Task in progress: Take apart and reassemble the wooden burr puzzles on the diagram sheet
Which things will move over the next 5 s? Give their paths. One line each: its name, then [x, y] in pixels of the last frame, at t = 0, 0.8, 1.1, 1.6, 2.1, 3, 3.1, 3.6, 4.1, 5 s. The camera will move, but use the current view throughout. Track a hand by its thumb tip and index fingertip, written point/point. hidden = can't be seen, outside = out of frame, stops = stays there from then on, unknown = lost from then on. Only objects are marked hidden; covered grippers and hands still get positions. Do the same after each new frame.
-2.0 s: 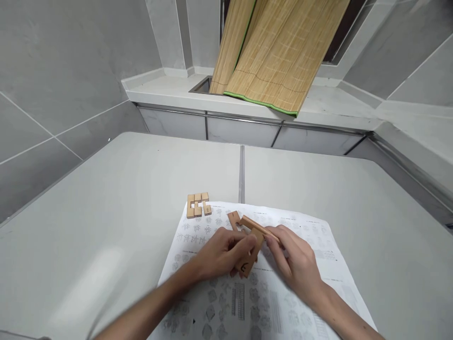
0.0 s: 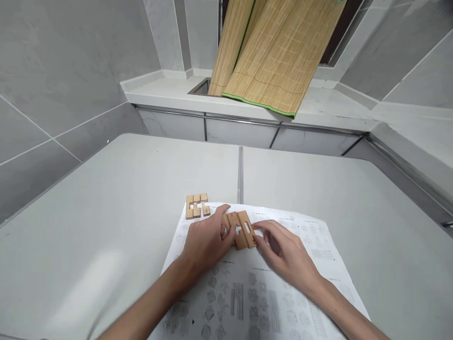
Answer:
flat brown puzzle piece with closed slot: [246, 229] [234, 214] [233, 212] [233, 205] stops
flat brown puzzle piece with C-shaped notch: [237, 230] [224, 205] [224, 203] [220, 206] stops
flat brown puzzle piece with L-shaped notch: [226, 225] hidden hidden [208, 211] stops
small pale notched wooden block: [189, 207] [189, 207] [189, 207] [189, 207] [189, 207] [189, 207] [189, 207] [187, 199] [186, 206] [182, 195]
small pale notched wooden block: [197, 206] [197, 206] [197, 206] [197, 206] [197, 206] [197, 206] [197, 206] [195, 198] [193, 201] [189, 193]
small pale notched wooden block: [205, 204] [205, 204] [205, 204] [205, 204] [205, 204] [205, 204] [205, 204] [202, 197] [201, 198] [197, 192]
left hand: [231, 226]/[229, 210] [230, 228]/[236, 223] [226, 223]/[231, 218] [183, 188]/[184, 187] [181, 186]/[180, 190] [182, 189]/[182, 192] [183, 189]/[182, 192] [195, 201]/[191, 188] [202, 213]/[200, 191] [201, 204]/[192, 185]
right hand: [259, 236]/[253, 230] [253, 252]/[239, 229] [254, 247]/[242, 229] [259, 238]/[247, 229] [270, 223]/[262, 230] [278, 219]/[272, 224] [277, 219]/[272, 224] [276, 219]/[270, 224] [274, 220]/[267, 226] [273, 222]/[266, 225]

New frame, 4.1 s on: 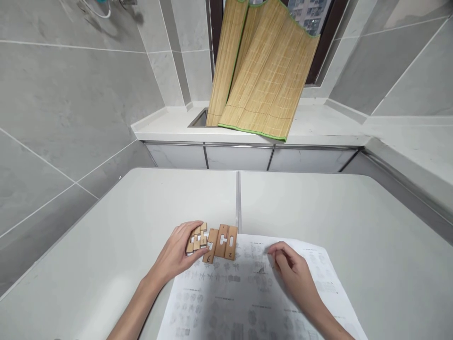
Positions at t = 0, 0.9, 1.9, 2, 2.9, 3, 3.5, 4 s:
small pale notched wooden block: [191, 243] [187, 233] [269, 270] [267, 268] [263, 256] [265, 253] [263, 249] [268, 265]
small pale notched wooden block: [197, 239] [193, 231] [278, 271] [277, 270] [277, 270] [277, 270] [277, 270] hidden
small pale notched wooden block: [204, 234] [200, 228] [286, 271] [285, 273] [290, 263] [290, 259] [293, 242] [275, 256]
left hand: [206, 247]/[203, 224] [204, 239]/[196, 219] [272, 292]/[267, 257] [270, 288]/[266, 260] [268, 265]/[267, 248] [260, 252]/[268, 247] [264, 257]/[268, 242] [277, 283]/[272, 245]
right hand: [274, 253]/[269, 258] [274, 255]/[267, 258] [286, 246]/[282, 247] [285, 247]/[282, 250] [285, 252]/[280, 252] [287, 248]/[280, 244] [302, 237]/[291, 237] [280, 258]/[261, 245]

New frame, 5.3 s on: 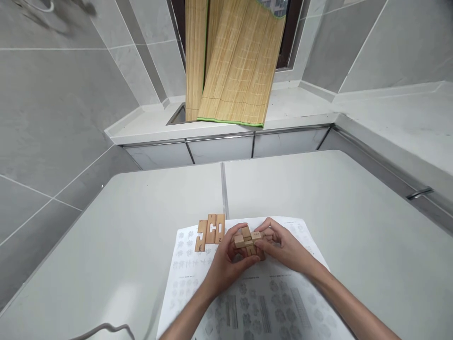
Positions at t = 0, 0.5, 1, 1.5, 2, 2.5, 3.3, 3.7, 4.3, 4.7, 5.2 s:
small pale notched wooden block: [248, 242] [252, 246] [242, 235] [244, 235] [241, 234] [244, 237] [248, 243] [252, 246] [252, 244] [264, 222] [281, 209]
small pale notched wooden block: hidden hidden [259, 247] [260, 239] [250, 236] [254, 235] [253, 239] [253, 241] [254, 246] [263, 224] [279, 210]
small pale notched wooden block: [248, 240] [248, 239] [241, 229] [242, 230] [238, 230] [240, 233] [242, 238] [244, 242] [247, 246] [264, 223] [281, 209]
left hand: [259, 260]/[247, 226] [262, 264]/[251, 230] [252, 248]/[241, 221] [256, 249]/[240, 221] [253, 247]/[235, 220] [256, 249]/[240, 223] [261, 258]/[246, 227] [264, 261]/[250, 229] [261, 261]/[250, 229] [253, 251]/[241, 226] [229, 232]/[224, 223]
right hand: [255, 239]/[258, 237] [255, 234]/[259, 237] [258, 232]/[260, 234] [259, 241]/[260, 236] [258, 239]/[259, 244] [259, 240]/[250, 232] [257, 243]/[249, 239] [258, 241]/[249, 235] [258, 235]/[267, 251] [271, 218]/[277, 230] [291, 211]/[295, 219]

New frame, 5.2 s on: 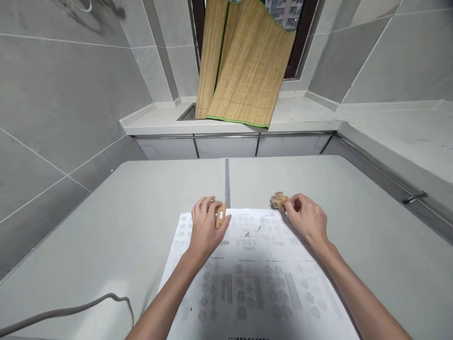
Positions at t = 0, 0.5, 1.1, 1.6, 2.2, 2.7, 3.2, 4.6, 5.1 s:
flat brown puzzle piece with closed slot: [221, 214] [223, 216] [245, 230] [247, 224] [248, 216] [245, 223] [245, 223] [237, 234] [242, 235]
flat brown puzzle piece with C-shaped notch: [215, 215] [217, 216] [238, 227] [230, 217] stops
flat brown puzzle piece with L-shaped notch: hidden hidden [225, 223] [221, 224] [227, 220] [230, 228] [231, 227] [238, 234] [242, 234]
left hand: [228, 216]/[224, 207] [229, 221]/[223, 204] [232, 224]/[232, 214] [224, 226]/[215, 224] [221, 218]/[222, 228] [225, 220]/[227, 233] [224, 219]/[227, 233] [230, 226]/[234, 239] [232, 228]/[236, 239]
right hand: [289, 202]/[292, 210] [291, 204]/[292, 209] [256, 225]/[254, 219] [249, 237]/[246, 213] [250, 232]/[252, 208] [248, 245]/[247, 210] [250, 247]/[246, 210] [242, 259]/[237, 218] [243, 258]/[238, 216]

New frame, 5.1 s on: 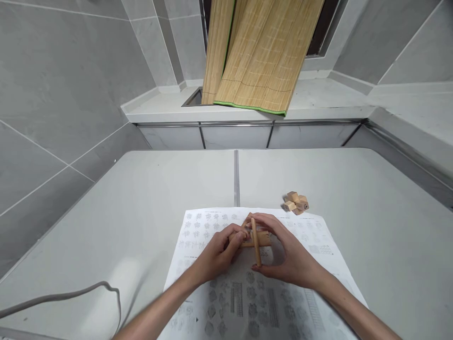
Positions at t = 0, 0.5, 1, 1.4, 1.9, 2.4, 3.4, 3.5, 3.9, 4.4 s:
flat brown puzzle piece with closed slot: [256, 242] [255, 242] [237, 214] [237, 215] [238, 216] [250, 241] [254, 266] [252, 268] [252, 262] [252, 258]
flat brown puzzle piece with C-shaped notch: [247, 223] [247, 223] [247, 223] [244, 237] [256, 229] [271, 213] [267, 255] [264, 259] [261, 249] [262, 244]
flat brown puzzle piece with L-shaped notch: [255, 240] [254, 241] [234, 214] [233, 215] [236, 217] [248, 238] [249, 250] [249, 251] [261, 255] [263, 256]
left hand: [244, 233]/[248, 244] [245, 234]/[248, 245] [229, 218]/[233, 217] [230, 218]/[234, 218] [231, 219]/[234, 226] [240, 230]/[242, 241] [249, 248]/[251, 258] [249, 248]/[252, 257] [248, 241]/[250, 241] [255, 272]/[257, 224]
right hand: [255, 266]/[251, 219] [254, 269]/[250, 220] [253, 250]/[247, 217] [255, 244]/[247, 231] [262, 229]/[259, 233] [282, 210]/[276, 211] [270, 232]/[264, 238] [267, 235]/[260, 242] [262, 237]/[254, 243] [265, 235]/[257, 238]

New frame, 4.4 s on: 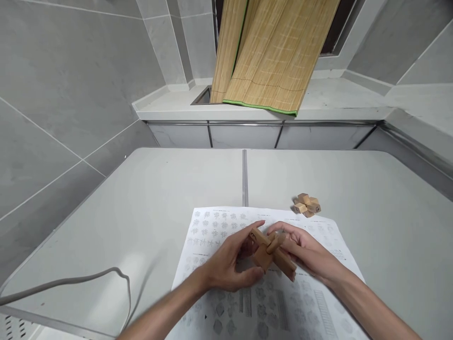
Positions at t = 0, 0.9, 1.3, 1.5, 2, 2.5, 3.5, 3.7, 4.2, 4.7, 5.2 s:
flat brown puzzle piece with closed slot: [264, 257] [287, 206] [290, 206] stops
flat brown puzzle piece with C-shaped notch: [275, 244] [285, 210] [287, 207] [293, 206] stops
flat brown puzzle piece with L-shaped notch: [275, 255] [280, 208] [287, 206] [292, 205] stops
small pale notched wooden block: [306, 205] [306, 205] [306, 205] [306, 205] [306, 205] [306, 205] [306, 205] [306, 205] [322, 206] [340, 209] [257, 245]
small pale notched wooden block: [306, 205] [306, 205] [306, 205] [306, 205] [306, 205] [306, 205] [306, 205] [306, 205] [322, 206] [341, 210] [257, 245]
small pale notched wooden block: [306, 205] [306, 205] [306, 205] [306, 205] [306, 205] [306, 205] [306, 205] [306, 205] [322, 206] [341, 210] [257, 243]
left hand: [267, 271]/[268, 224] [255, 231]/[256, 220] [256, 231]/[257, 222] [258, 232]/[260, 227] [259, 234]/[261, 233] [257, 232]/[257, 241] [236, 221]/[218, 234] [238, 222]/[218, 234] [239, 223]/[220, 234] [247, 241]/[233, 251] [269, 263]/[262, 223]
right hand: [276, 235]/[267, 237] [295, 210]/[291, 213] [298, 208]/[295, 208] [280, 225]/[276, 231] [276, 221]/[276, 230] [299, 213]/[305, 234] [328, 199]/[330, 203] [327, 199]/[329, 202] [325, 197]/[324, 201] [327, 209]/[316, 202] [262, 245]/[261, 237]

